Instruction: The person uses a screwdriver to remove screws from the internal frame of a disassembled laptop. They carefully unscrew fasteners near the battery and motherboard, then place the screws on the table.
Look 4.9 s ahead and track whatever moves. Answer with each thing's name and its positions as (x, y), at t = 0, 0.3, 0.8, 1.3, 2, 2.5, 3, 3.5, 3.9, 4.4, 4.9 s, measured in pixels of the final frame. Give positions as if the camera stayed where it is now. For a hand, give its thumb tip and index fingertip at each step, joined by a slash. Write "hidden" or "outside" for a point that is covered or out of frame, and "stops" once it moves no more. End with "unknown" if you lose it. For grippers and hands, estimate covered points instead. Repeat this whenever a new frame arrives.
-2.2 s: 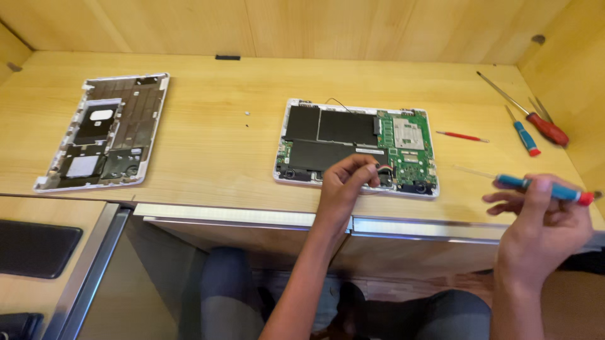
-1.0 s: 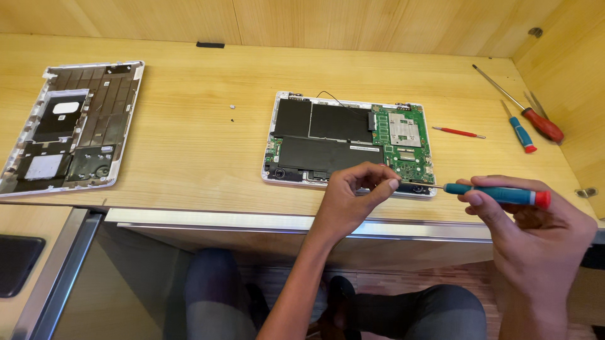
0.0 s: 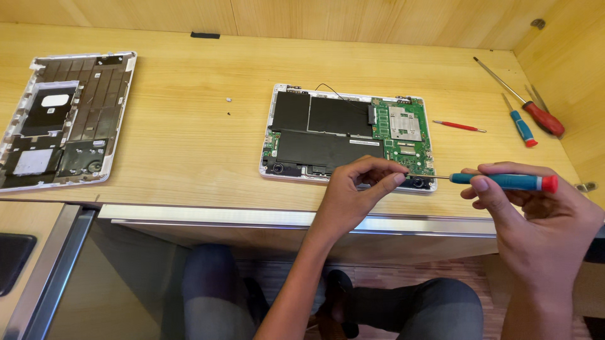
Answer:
teal precision screwdriver with red cap: (486, 179) (485, 180) (488, 184) (483, 183) (485, 179) (508, 174) (494, 176) (490, 178) (497, 180) (500, 181) (489, 180)
tiny dark screw: (406, 175) (407, 174) (410, 180) (407, 176) (407, 175) (439, 177) (438, 182) stops
left hand: (401, 176)/(405, 174) (402, 178)/(408, 171) (406, 183)/(413, 176) (403, 179)/(412, 172) (403, 179)/(412, 170) (437, 179)/(444, 176) (432, 188)/(438, 179) (420, 165)/(431, 164) (424, 169)/(432, 169) stops
right hand: (476, 173)/(487, 169) (474, 172)/(485, 168) (472, 173)/(486, 171) (467, 181)/(478, 172) (473, 174)/(481, 168) (489, 168)/(499, 166) (479, 173)/(486, 172) (472, 178)/(483, 173) (478, 179)/(491, 174) (482, 177)/(494, 174) (470, 180)/(484, 175)

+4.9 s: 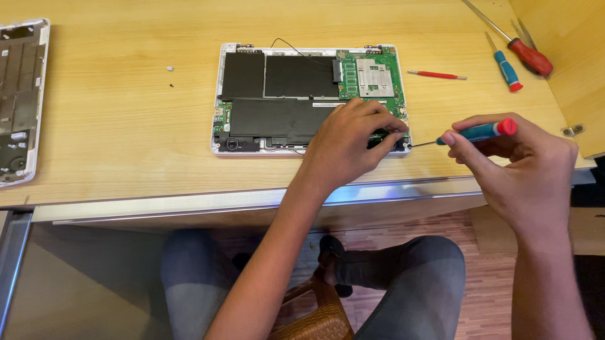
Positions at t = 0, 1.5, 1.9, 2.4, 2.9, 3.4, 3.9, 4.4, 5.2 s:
teal precision screwdriver with red cap: (465, 135) (451, 134) (462, 124) (469, 125) (463, 128) (461, 128) (462, 126) (459, 119) (460, 106)
left hand: (398, 133)/(404, 133) (396, 134)/(404, 132) (396, 133)/(403, 132) (394, 132)/(403, 132) (395, 133)/(403, 133) (396, 133)/(403, 133) (398, 141)/(401, 141) (397, 136)/(402, 136) (465, 98)/(467, 90)
right hand: (445, 137)/(459, 130) (436, 145)/(436, 130) (440, 125)/(454, 122) (446, 123)/(459, 120) (442, 127)/(455, 128) (440, 126)/(452, 127) (439, 126)/(455, 121) (435, 119)/(450, 113) (436, 114)/(446, 121)

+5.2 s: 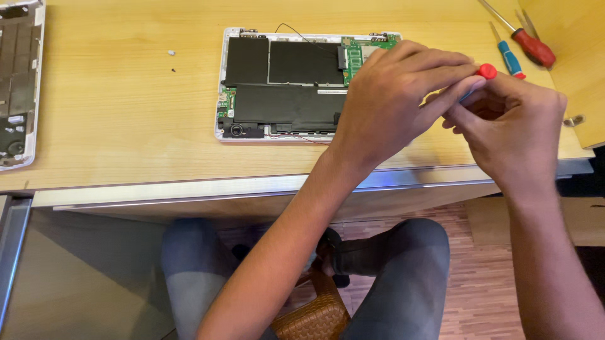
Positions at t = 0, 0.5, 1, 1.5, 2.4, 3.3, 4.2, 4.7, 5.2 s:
teal precision screwdriver with red cap: (467, 93) (467, 95) (462, 104) (457, 104) (447, 103) hidden hidden hidden (455, 96)
left hand: (474, 83)/(475, 75) (480, 85)/(499, 72) (474, 79)/(491, 65) (456, 72)/(476, 54) (482, 80)/(498, 72) (452, 75)/(471, 53) (465, 85)/(496, 78) (450, 81)/(485, 63) (437, 93)/(444, 28)
right hand: (442, 101)/(452, 108) (446, 101)/(448, 95) (447, 108)/(451, 52) (444, 94)/(454, 88) (458, 102)/(454, 89) (442, 96)/(451, 75) (446, 105)/(444, 96) (447, 97)/(453, 77) (451, 88)/(476, 77)

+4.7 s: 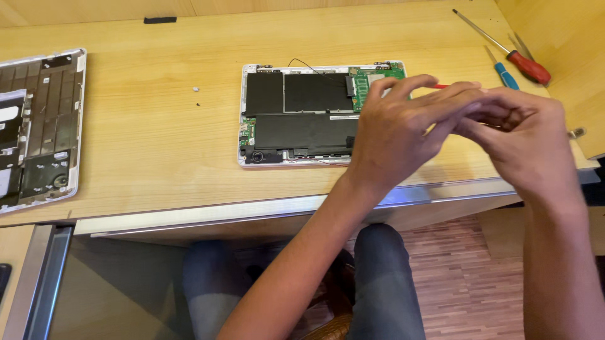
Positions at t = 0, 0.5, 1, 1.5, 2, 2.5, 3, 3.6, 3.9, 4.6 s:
teal precision screwdriver with red cap: hidden (457, 119) (438, 100) (430, 101) (433, 106) (426, 112) stops
left hand: (451, 106)/(481, 91) (440, 119)/(442, 66) (299, 160)/(239, 81) (296, 167)/(256, 98) (298, 169)/(261, 95) (366, 148)/(370, 135) (367, 134)/(370, 132) (364, 143)/(367, 142) (368, 147)/(366, 142) (352, 143)/(367, 136)
right hand: (449, 120)/(453, 103) (453, 112)/(475, 102) (421, 96)/(426, 98) (416, 100)/(418, 100) (416, 104)/(418, 101) (408, 111)/(413, 108) stops

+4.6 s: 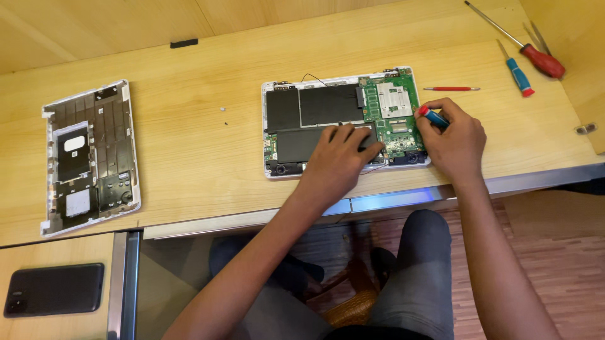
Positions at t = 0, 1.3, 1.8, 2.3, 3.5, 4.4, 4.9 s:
left hand: (363, 155)/(377, 147) (361, 145)/(371, 146) (356, 151)/(374, 152) (218, 132)/(212, 121) (241, 140)/(242, 142) (235, 145)/(238, 141) (235, 145)/(236, 138)

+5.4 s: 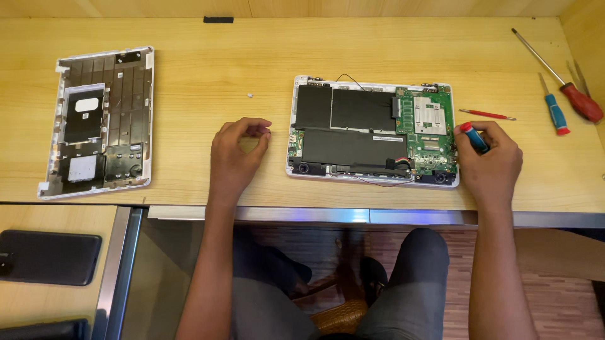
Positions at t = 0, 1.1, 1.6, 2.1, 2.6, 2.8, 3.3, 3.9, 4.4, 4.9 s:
teal precision screwdriver with red cap: (477, 142) (502, 138) (515, 198) (467, 265) (458, 272) (466, 276) (453, 272) (437, 269) (438, 265) (438, 253)
tiny black screw: hidden hidden hidden (372, 242) (370, 253) (372, 255) (365, 252) (355, 249) stops
left hand: (267, 137)/(270, 126) (275, 136)/(271, 127) (350, 210)/(334, 206) (367, 242)/(340, 234) (369, 252)/(342, 240) (368, 254)/(342, 242) (365, 252)/(338, 243) (353, 249)/(321, 239) (353, 249)/(325, 242) (357, 251)/(331, 242)
right hand: (458, 130)/(461, 134) (490, 119)/(488, 130) (556, 190)/(524, 188) (525, 269)/(478, 262) (515, 277)/(472, 264) (522, 282)/(481, 273) (500, 278)/(467, 262) (459, 276)/(437, 258) (451, 272)/(436, 255) (451, 252)/(440, 244)

